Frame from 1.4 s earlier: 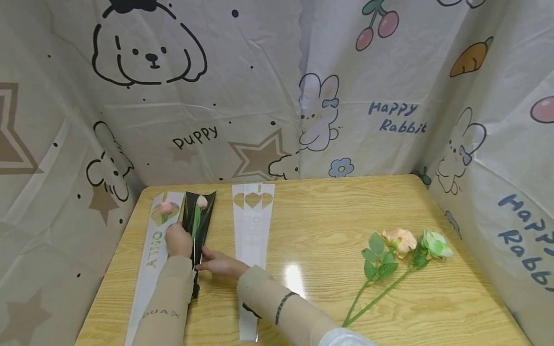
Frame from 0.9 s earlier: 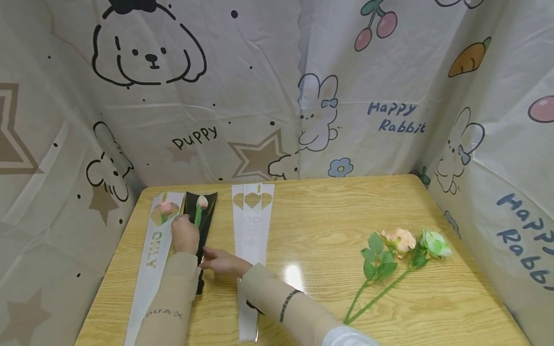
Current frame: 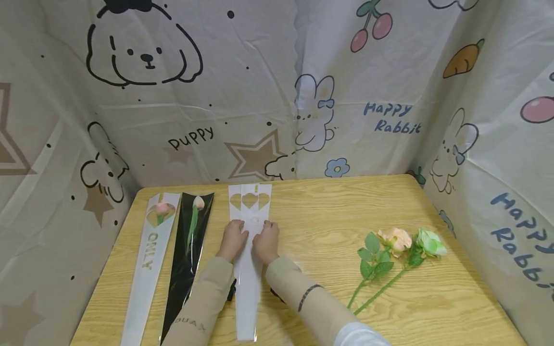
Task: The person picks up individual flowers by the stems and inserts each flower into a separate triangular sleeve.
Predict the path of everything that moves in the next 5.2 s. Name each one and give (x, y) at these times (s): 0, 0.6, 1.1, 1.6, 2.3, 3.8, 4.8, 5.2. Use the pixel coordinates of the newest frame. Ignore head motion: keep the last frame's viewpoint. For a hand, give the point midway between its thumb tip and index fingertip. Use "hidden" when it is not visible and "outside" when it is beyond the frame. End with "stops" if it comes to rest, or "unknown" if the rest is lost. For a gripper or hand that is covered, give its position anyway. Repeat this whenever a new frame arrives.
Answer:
white ONLY flower sleeve: (249, 245) (255, 250) (256, 251) (261, 249) (266, 247) (275, 238) (275, 249) (271, 253)
white ONLY flower sleeve: (244, 247) (245, 247) (246, 248) (253, 248) (253, 248) (257, 242) stops
left hand: (241, 224) (247, 229) (249, 230) (256, 230) (258, 229) (281, 236) (294, 242) (309, 221)
right hand: (257, 226) (263, 223) (264, 223) (269, 217) (272, 212) (319, 213) (331, 223) (317, 235)

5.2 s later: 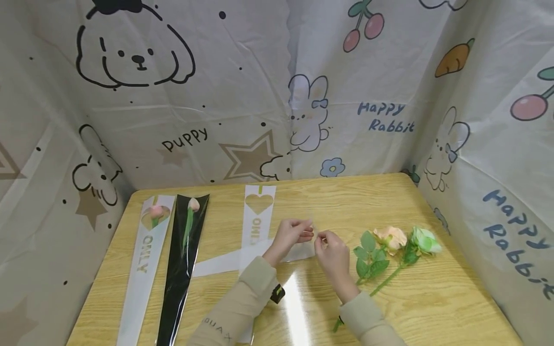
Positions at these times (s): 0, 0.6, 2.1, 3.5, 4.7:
left hand: (304, 221) (301, 230) (296, 223) (295, 229) (294, 229)
right hand: (312, 235) (301, 233) (318, 233) (345, 242) (350, 280)

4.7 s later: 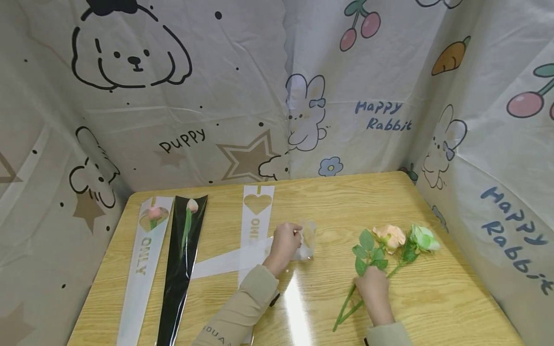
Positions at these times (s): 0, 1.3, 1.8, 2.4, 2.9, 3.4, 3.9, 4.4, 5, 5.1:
peach rose with leafy stem: (370, 261) (368, 252) (363, 239) (381, 213) (387, 196) (369, 194) (357, 200) (347, 200) (337, 202) (336, 205)
left hand: (293, 229) (294, 230) (294, 229) (295, 230) (297, 229) (300, 228) (302, 226) (307, 225) (310, 219) (310, 218)
right hand: (349, 279) (346, 261) (348, 246) (354, 222) (347, 213) (334, 215) (324, 216) (319, 220) (315, 224) (314, 224)

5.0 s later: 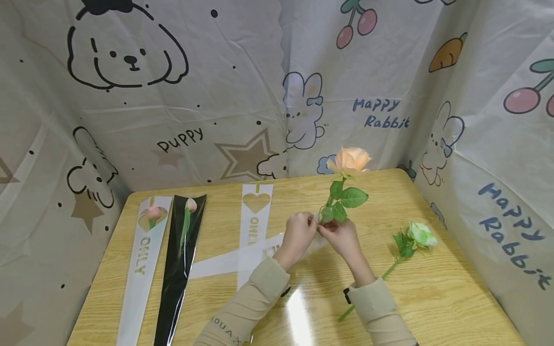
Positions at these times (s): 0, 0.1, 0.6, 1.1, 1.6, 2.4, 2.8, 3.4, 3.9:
white ONLY flower sleeve: (264, 253) (264, 251) (264, 248) (264, 241) stops
peach rose with leafy stem: (335, 200) (334, 203) (338, 212) (334, 214) (336, 220) stops
right hand: (313, 223) (313, 222) (314, 224) (312, 229) (311, 229) (315, 225) (328, 225) (338, 220) (346, 217)

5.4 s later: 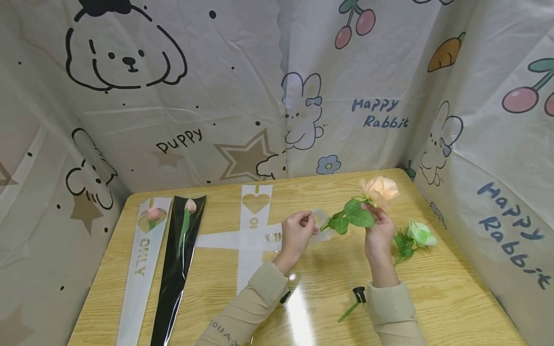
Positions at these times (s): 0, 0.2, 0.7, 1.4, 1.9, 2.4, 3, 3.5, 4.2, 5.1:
white ONLY flower sleeve: (267, 238) (267, 237) (268, 236) (268, 234) (269, 234) (269, 234) (269, 233) (269, 228) (270, 225) (272, 223)
peach rose with leafy stem: (335, 220) (334, 222) (334, 223) (332, 224) (329, 221) (327, 220) (325, 220) (323, 218) (321, 218) (316, 212)
left hand: (306, 213) (307, 213) (310, 213) (311, 214) (315, 209) (316, 207) (314, 205) (314, 205) (312, 203) (306, 196)
right hand: (354, 205) (353, 204) (352, 202) (349, 203) (344, 205) (336, 208) (333, 212) (329, 214) (324, 215) (332, 199)

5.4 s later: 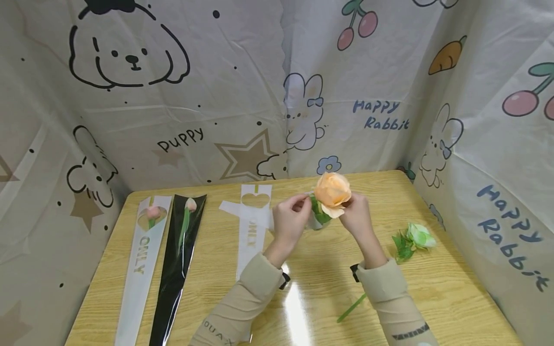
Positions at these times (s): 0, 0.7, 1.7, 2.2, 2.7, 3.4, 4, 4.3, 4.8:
peach rose with leafy stem: (315, 211) (304, 201) (301, 206) (296, 206) (290, 206) (278, 209) (279, 209) (281, 209) (283, 212)
left hand: (302, 196) (293, 183) (295, 185) (297, 183) (298, 183) (301, 184) stops
right hand: (325, 197) (331, 174) (317, 194) (311, 200) (308, 203) (304, 209) (309, 221) (288, 224) (287, 221)

